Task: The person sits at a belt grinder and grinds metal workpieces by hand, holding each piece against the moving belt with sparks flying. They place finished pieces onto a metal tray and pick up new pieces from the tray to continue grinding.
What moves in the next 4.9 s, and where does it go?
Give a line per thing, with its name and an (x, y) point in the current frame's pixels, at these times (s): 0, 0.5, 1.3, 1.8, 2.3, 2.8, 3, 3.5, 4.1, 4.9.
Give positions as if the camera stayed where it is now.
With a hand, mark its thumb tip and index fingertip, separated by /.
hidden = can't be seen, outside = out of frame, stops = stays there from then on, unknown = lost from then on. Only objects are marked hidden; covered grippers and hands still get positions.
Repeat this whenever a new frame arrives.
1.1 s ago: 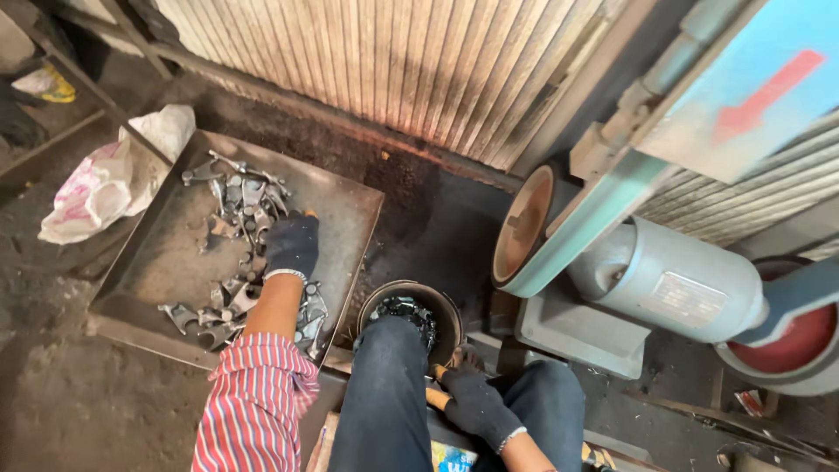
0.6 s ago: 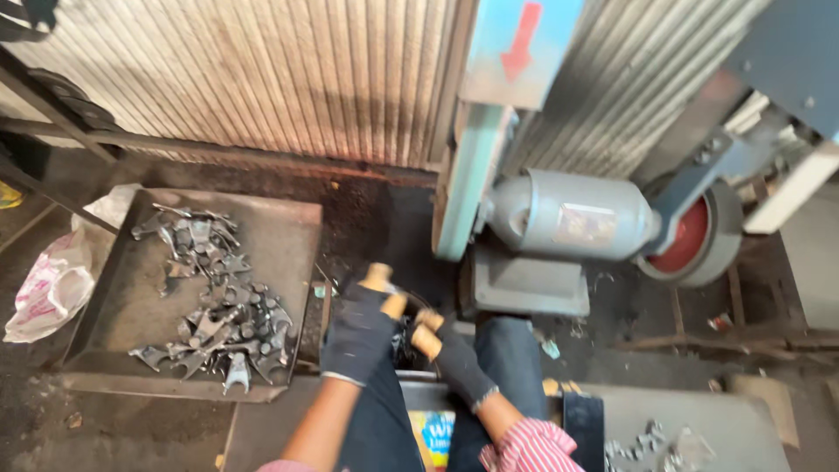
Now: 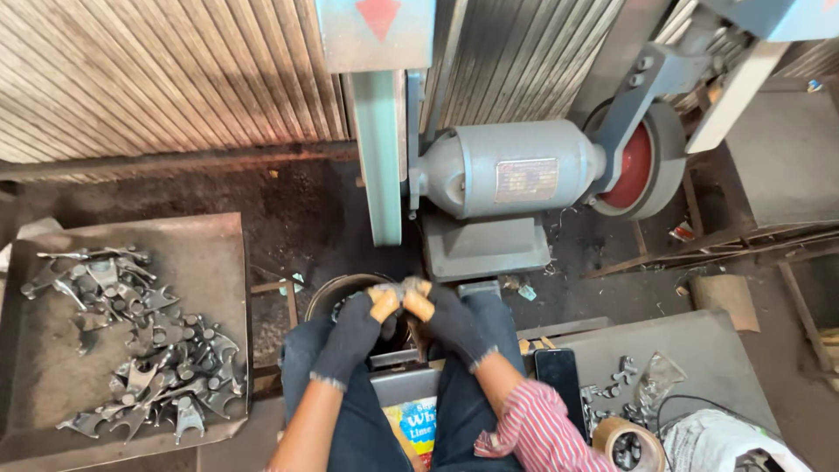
forked metal workpiece: (400, 288) (401, 262) (402, 286) (397, 259) (404, 253) hidden hidden hidden hidden hidden
forked metal workpiece: hidden hidden hidden hidden hidden hidden (198, 266) (400, 308) (397, 256) (411, 277)
left hand: (394, 298)/(398, 308) (396, 264)/(392, 266) (398, 296)/(402, 297) (394, 261)/(388, 261) (412, 259)/(410, 259) (173, 287)/(171, 278) (204, 282)/(197, 271) (398, 321)/(386, 301) (392, 264)/(398, 270) (412, 286)/(408, 268)
right hand: (405, 295)/(397, 291) (406, 259)/(400, 270) (416, 296)/(411, 294) (400, 258)/(396, 261) (423, 257)/(420, 255) (382, 355)/(384, 333) (369, 370)/(373, 350) (416, 321)/(413, 307) (402, 263)/(396, 265) (427, 274)/(423, 266)

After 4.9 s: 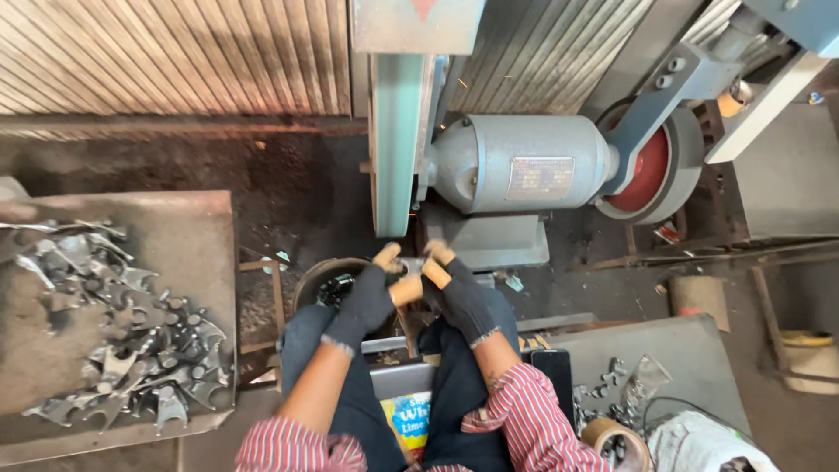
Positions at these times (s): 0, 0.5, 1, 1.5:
forked metal workpiece: (410, 266) (396, 244) (411, 246) hidden
left hand: (412, 276)/(408, 257) (390, 253)/(393, 251) (407, 251)/(403, 249) (335, 267)/(329, 268)
right hand: (427, 264)/(422, 255) (404, 251)/(400, 251) (417, 246)/(411, 254) (413, 283)/(418, 272)

